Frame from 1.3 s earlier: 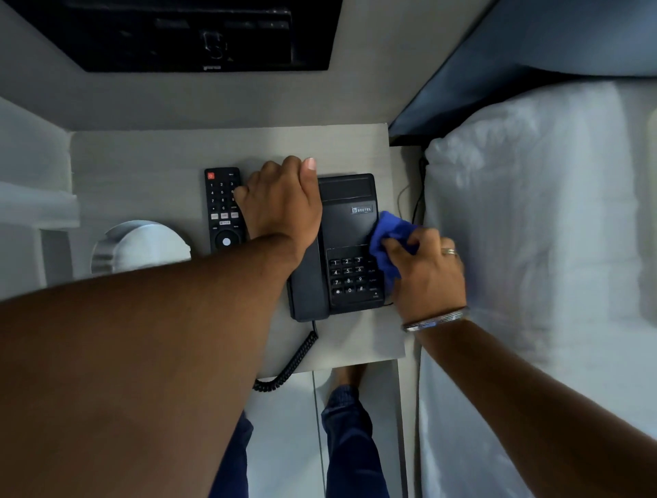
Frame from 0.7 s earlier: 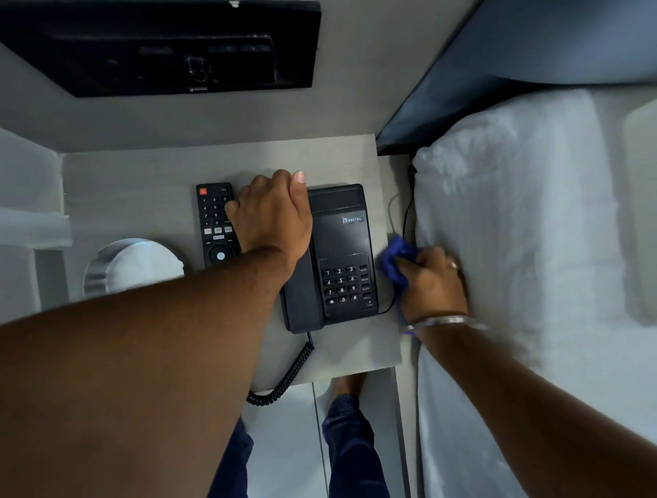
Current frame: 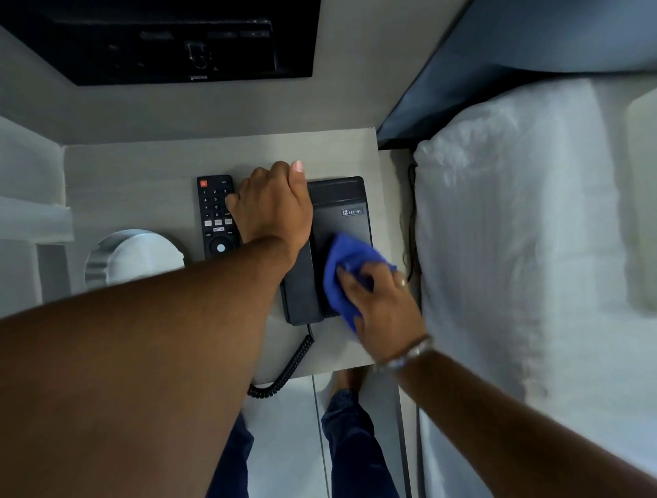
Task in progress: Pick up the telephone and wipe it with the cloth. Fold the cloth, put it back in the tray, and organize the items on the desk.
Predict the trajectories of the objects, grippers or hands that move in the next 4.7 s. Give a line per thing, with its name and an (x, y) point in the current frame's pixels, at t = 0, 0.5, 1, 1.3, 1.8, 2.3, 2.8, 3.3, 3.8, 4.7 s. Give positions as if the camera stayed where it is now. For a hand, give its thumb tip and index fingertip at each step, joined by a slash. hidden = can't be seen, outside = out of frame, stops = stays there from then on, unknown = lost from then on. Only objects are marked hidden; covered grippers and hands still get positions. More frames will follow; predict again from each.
blue cloth: (351, 269) (308, 227) (310, 265) (291, 196) (352, 299) (557, 441) hidden hidden hidden outside
left hand: (290, 164)/(285, 185) (297, 179)/(297, 177) (268, 257)/(255, 241) (287, 274)/(273, 254) (324, 270)/(274, 183) (413, 253)/(399, 269) unknown
right hand: (356, 310)/(345, 267) (326, 254)/(311, 216) (335, 287)/(321, 262) (322, 191)/(303, 166) (360, 318)/(340, 299) (508, 297)/(443, 286) unknown

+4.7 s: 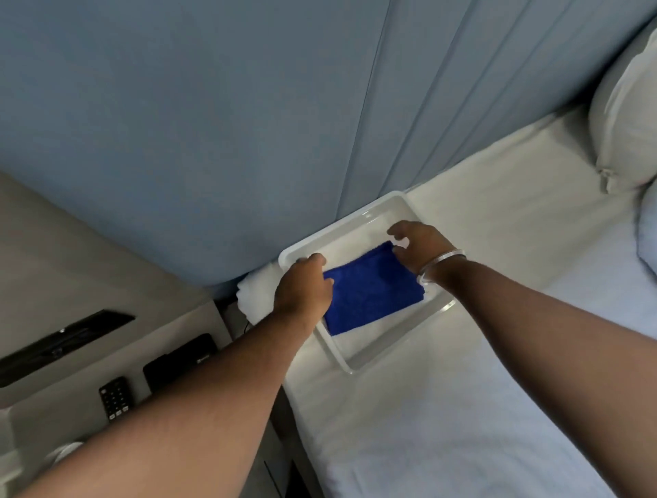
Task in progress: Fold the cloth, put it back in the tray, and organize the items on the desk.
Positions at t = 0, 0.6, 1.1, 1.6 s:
blue cloth: (370, 287) (324, 303) hidden hidden
black corded telephone: (185, 368) (181, 398) (195, 389) (171, 396)
left hand: (331, 278)/(327, 266) (168, 385)/(164, 351) (188, 434)/(159, 392) (132, 424)/(109, 386)
right hand: (395, 249)/(389, 236) (228, 350)/(216, 329) (215, 429)/(199, 368) (151, 456)/(125, 420)

